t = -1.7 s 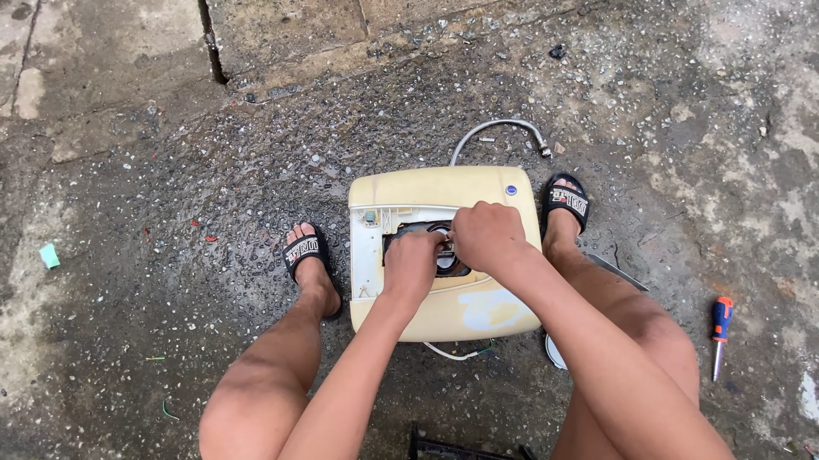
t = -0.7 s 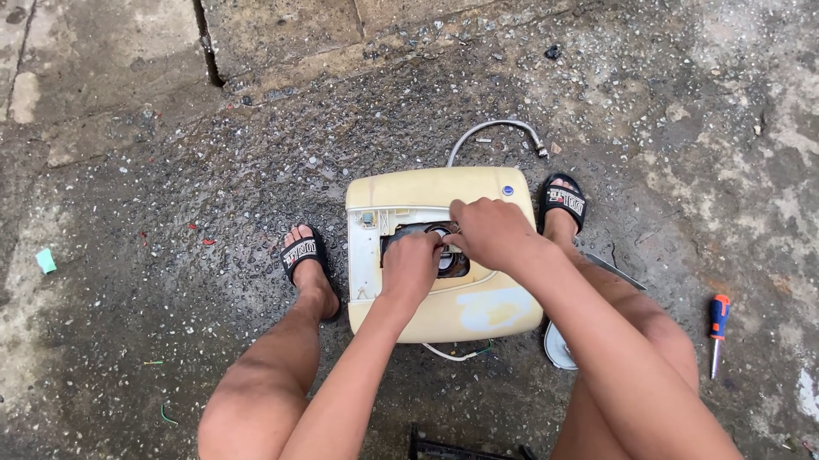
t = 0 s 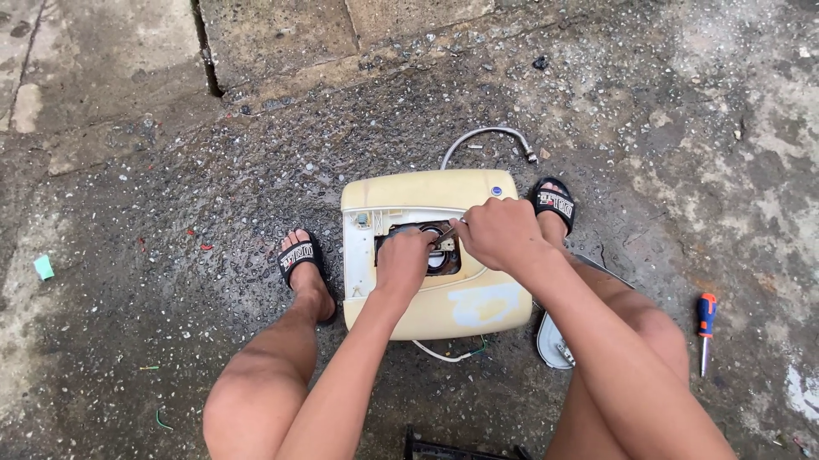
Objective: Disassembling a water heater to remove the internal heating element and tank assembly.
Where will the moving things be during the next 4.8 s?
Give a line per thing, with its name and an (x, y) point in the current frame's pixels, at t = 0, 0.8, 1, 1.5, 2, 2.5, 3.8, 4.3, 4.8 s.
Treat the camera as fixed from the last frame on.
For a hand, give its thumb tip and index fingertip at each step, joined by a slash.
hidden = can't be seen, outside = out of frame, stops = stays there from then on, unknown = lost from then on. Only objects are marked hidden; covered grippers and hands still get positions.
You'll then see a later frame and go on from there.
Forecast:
right hand: (463, 223)/(478, 229) (456, 222)/(465, 222) (462, 219)/(476, 225) (454, 222)/(462, 222) (459, 223)/(474, 228) (454, 220)/(463, 225) (453, 220)/(465, 225) (455, 220)/(467, 223) (451, 215)/(464, 218)

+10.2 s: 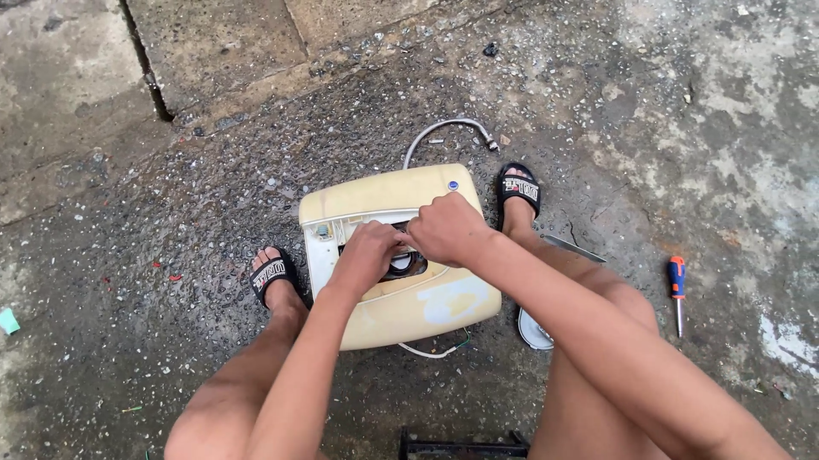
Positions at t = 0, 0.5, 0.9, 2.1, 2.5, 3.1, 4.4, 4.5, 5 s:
blue and orange screwdriver: (677, 287) (677, 287) (677, 287) (689, 275) (803, 218) (482, 216) (387, 130) (388, 133) (398, 148)
right hand: (405, 234)/(431, 235) (394, 248)/(414, 265) (600, 367)/(584, 367) (670, 295)/(680, 297) (817, 244)/(742, 200) (488, 234)/(475, 199) (404, 177)/(411, 169) (403, 178)/(411, 173) (407, 251)/(415, 200)

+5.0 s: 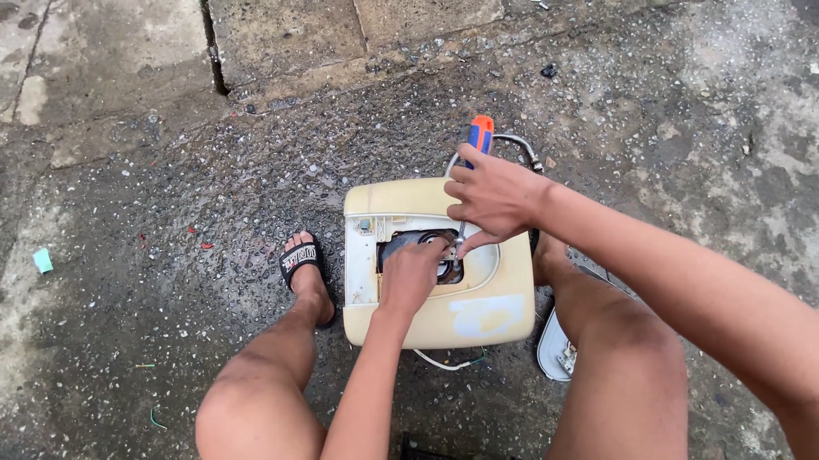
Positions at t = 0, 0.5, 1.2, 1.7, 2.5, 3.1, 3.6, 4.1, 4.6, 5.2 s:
blue and orange screwdriver: (475, 156) (522, 212) (431, 162) (446, 170) (489, 174) (450, 167) (446, 166) (448, 170) (503, 224) (444, 171)
left hand: (445, 251)/(444, 254) (430, 253)/(436, 252) (439, 247)/(431, 253) (441, 250)/(434, 249) (425, 261)/(423, 242) (430, 256)/(433, 253) (431, 257)/(433, 254) (430, 256)/(431, 252) (432, 264)/(436, 255) (433, 258)/(430, 259)
right hand: (455, 258)/(468, 209) (443, 257)/(460, 245) (443, 231)/(443, 229) (444, 243)/(449, 231) (452, 240)/(464, 236) (447, 234)/(455, 235) (447, 232)/(453, 234) (447, 237)/(453, 236) (448, 249)/(458, 254) (444, 236)/(452, 239)

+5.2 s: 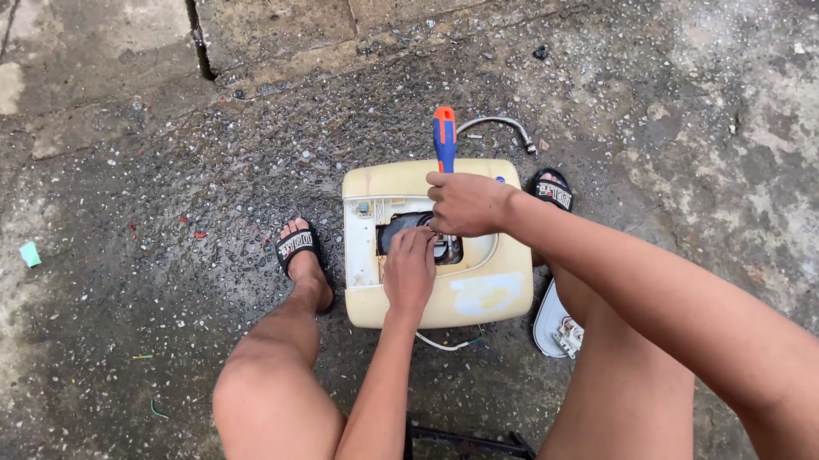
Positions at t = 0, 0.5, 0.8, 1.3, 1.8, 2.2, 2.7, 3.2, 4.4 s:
blue and orange screwdriver: (445, 151) (508, 187) (470, 151) (424, 155) (438, 148) (478, 155) (492, 159) (440, 151) (505, 174)

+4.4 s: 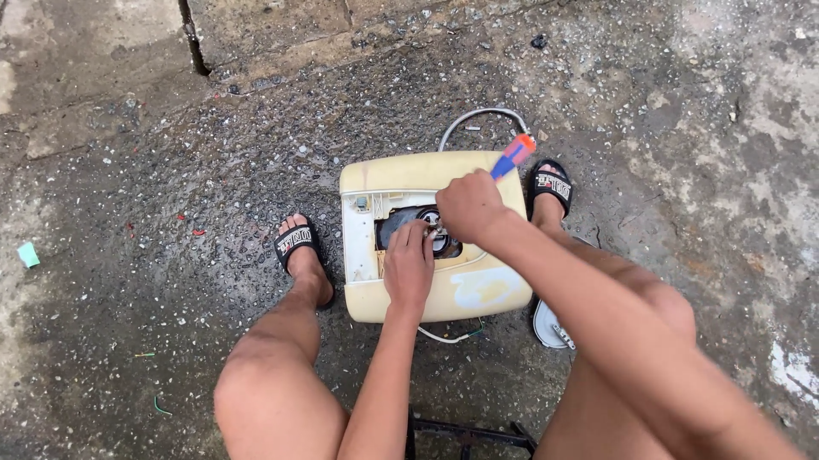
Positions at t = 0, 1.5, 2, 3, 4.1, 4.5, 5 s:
blue and orange screwdriver: (503, 166) (512, 184) (445, 141) (447, 142) (442, 144) (424, 147) (503, 161)
right hand: (448, 211)/(456, 211) (453, 206)/(461, 211) (439, 203)/(449, 212) (438, 208)/(448, 215) (427, 215)/(440, 215) (441, 213)/(449, 212) (437, 206)/(449, 204)

